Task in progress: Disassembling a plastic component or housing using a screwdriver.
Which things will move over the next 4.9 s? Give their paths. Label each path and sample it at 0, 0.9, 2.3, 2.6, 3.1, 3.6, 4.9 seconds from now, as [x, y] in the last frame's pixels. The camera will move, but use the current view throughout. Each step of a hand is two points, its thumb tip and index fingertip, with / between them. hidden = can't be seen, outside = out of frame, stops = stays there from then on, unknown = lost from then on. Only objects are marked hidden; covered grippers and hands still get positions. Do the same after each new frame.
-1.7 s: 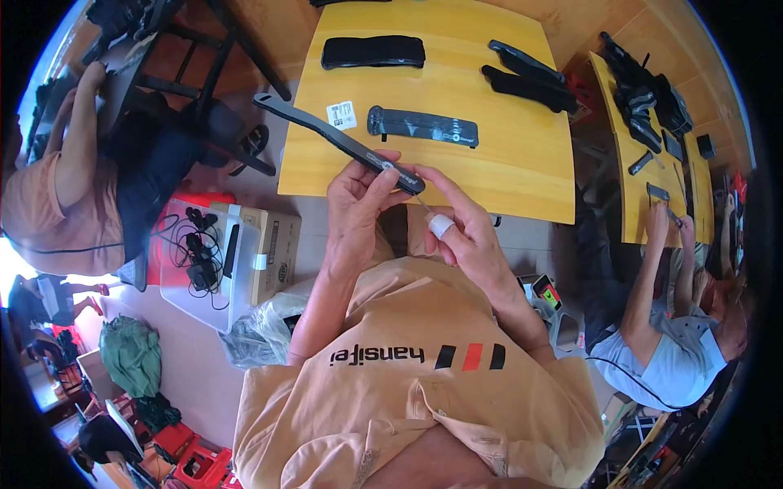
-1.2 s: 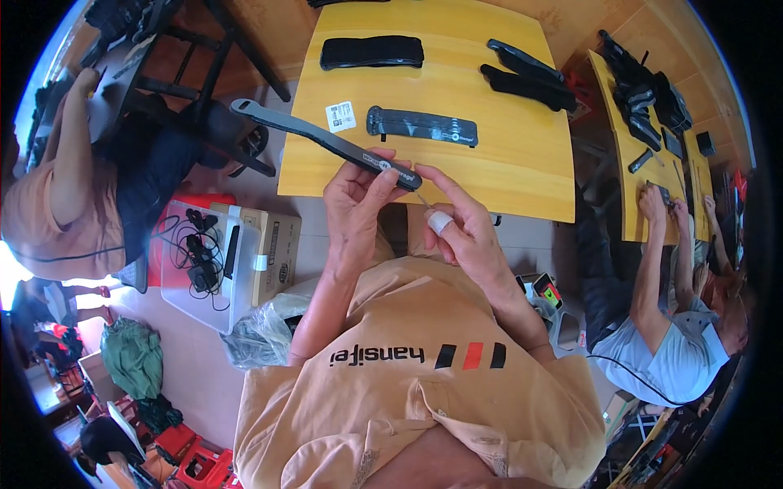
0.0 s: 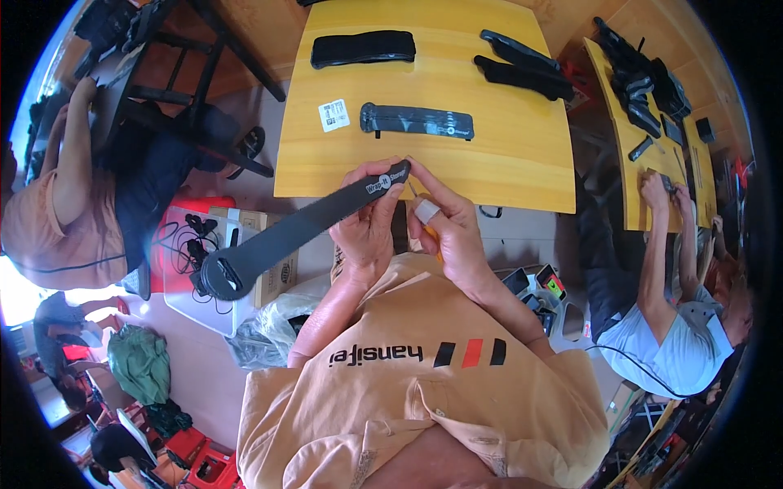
grey hook-and-loop strap: [312, 220] [291, 190] [302, 136] [305, 138] [318, 123] [323, 120] [333, 133]
orange-handled screwdriver: [426, 222] [421, 201] [424, 195] [425, 198] [427, 201] stops
left hand: [397, 183]/[385, 164] [373, 174]/[365, 160] [392, 164]/[377, 144] [401, 172]/[387, 149] [403, 176]/[387, 147] [408, 178]/[393, 146] [395, 166]/[389, 149]
right hand: [418, 205]/[408, 165] [421, 198]/[403, 157] [420, 190]/[403, 162] [426, 192]/[408, 160] [425, 197]/[405, 168] [430, 191]/[413, 163] [431, 201]/[414, 161]

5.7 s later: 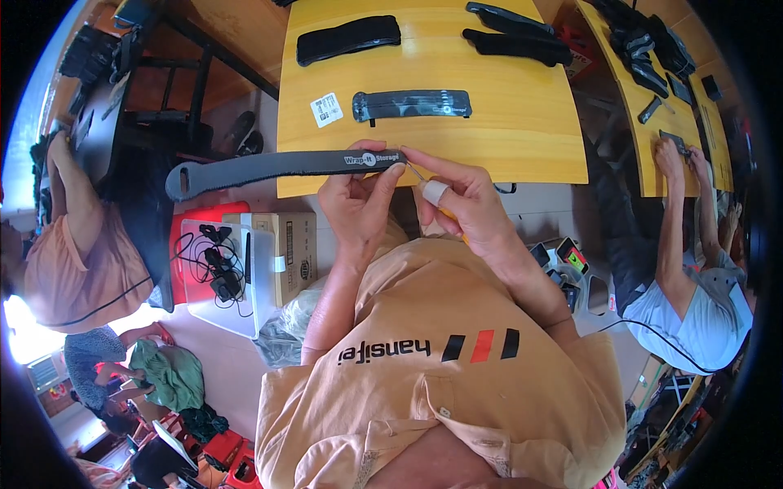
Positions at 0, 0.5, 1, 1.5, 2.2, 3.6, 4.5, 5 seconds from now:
grey hook-and-loop strap: [291, 163] [284, 172] [303, 145] [315, 129] [309, 129] [315, 111] [344, 90] [345, 104]
orange-handled screwdriver: [443, 207] [426, 191] [434, 193] [433, 193] [417, 195] [418, 198] [425, 192] [448, 219]
left hand: [395, 166]/[379, 143] [390, 164]/[375, 146] [386, 164]/[377, 146] [389, 164]/[384, 149] [385, 161]/[381, 147] [387, 157]/[391, 181] [398, 156]/[403, 180] [395, 163]/[400, 188]

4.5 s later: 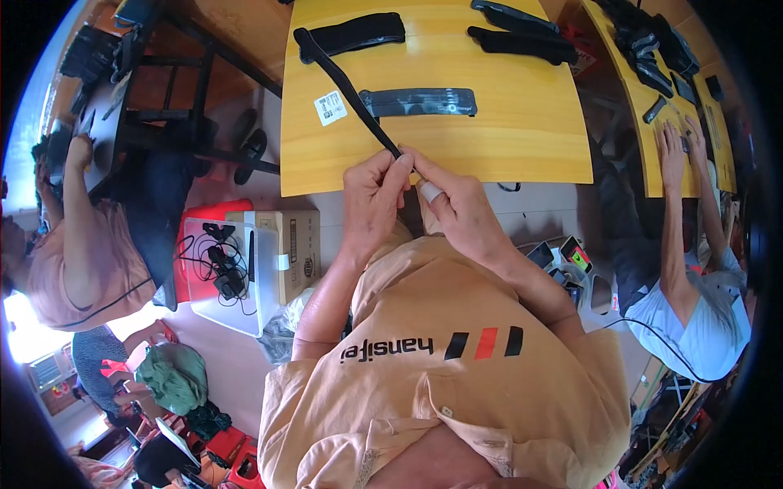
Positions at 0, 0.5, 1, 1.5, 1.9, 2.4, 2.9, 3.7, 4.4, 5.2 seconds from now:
grey hook-and-loop strap: [347, 90] [347, 104] [357, 116] [425, 128] [452, 154] [445, 152] [443, 235] [337, 133] [327, 121] [327, 121]
grey hook-and-loop strap: hidden hidden hidden hidden [459, 202] [438, 219] [568, 167] [590, 139] [383, 165] [413, 135]
orange-handled screwdriver: [429, 193] [453, 221] [461, 204] [466, 214] [471, 226] [453, 213] [617, 188] [604, 137] [489, 177] [502, 156]
left hand: [403, 157]/[407, 180] [399, 164]/[405, 189] [388, 166]/[387, 196] [419, 215]/[406, 244] [415, 200]/[397, 234] [428, 200]/[420, 224] [368, 268]/[379, 277] [330, 166]/[325, 171] [422, 143]/[430, 145] [363, 138]/[368, 137]
right hand: [426, 182]/[407, 147] [431, 190]/[402, 164] [435, 192]/[432, 199] [427, 238]/[439, 248] [473, 184]/[493, 217] [439, 207]/[459, 223] [656, 137]/[654, 165] [592, 120]/[592, 113] [473, 160]/[468, 150] [482, 135]/[480, 137]

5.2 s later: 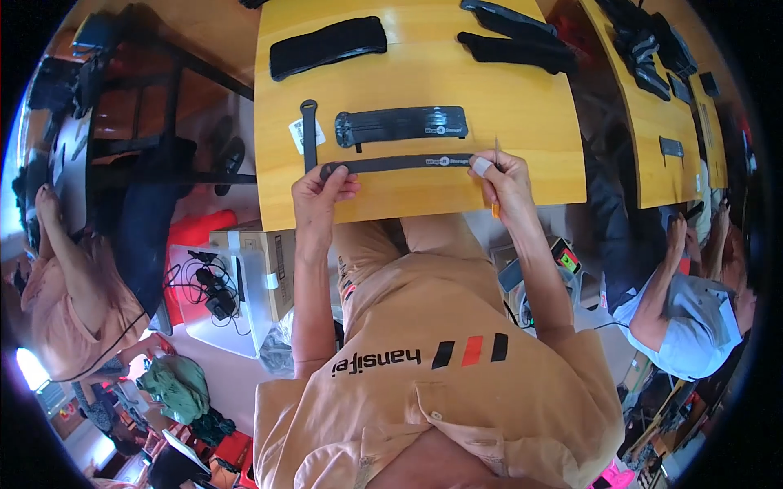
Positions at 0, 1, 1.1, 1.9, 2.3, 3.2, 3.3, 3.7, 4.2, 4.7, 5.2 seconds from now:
grey hook-and-loop strap: [399, 163] [402, 138] [402, 138] [403, 137] [403, 137] [403, 137] [403, 137] [403, 137] [404, 136] [404, 129] [400, 130]
orange-handled screwdriver: [495, 183] [489, 139] [490, 139] [488, 139] [488, 139] [488, 140] [487, 140] [486, 139] [482, 136] [483, 125] [499, 144]
left hand: [345, 168]/[350, 166] [344, 142]/[340, 145] [344, 142]/[340, 145] [344, 142]/[339, 146] [344, 141]/[340, 145] [344, 141]/[340, 145] [345, 140]/[340, 144] [343, 140]/[339, 144] [343, 138]/[336, 142] [342, 134]/[333, 138] [321, 180]/[298, 176]
right hand: [474, 160]/[472, 161] [468, 137]/[470, 140] [469, 138]/[471, 141] [468, 137]/[470, 140] [468, 136]/[471, 140] [468, 136]/[471, 140] [468, 136]/[471, 140] [467, 135]/[471, 140] [469, 135]/[471, 139] [469, 128]/[470, 129] [484, 127]/[482, 126]

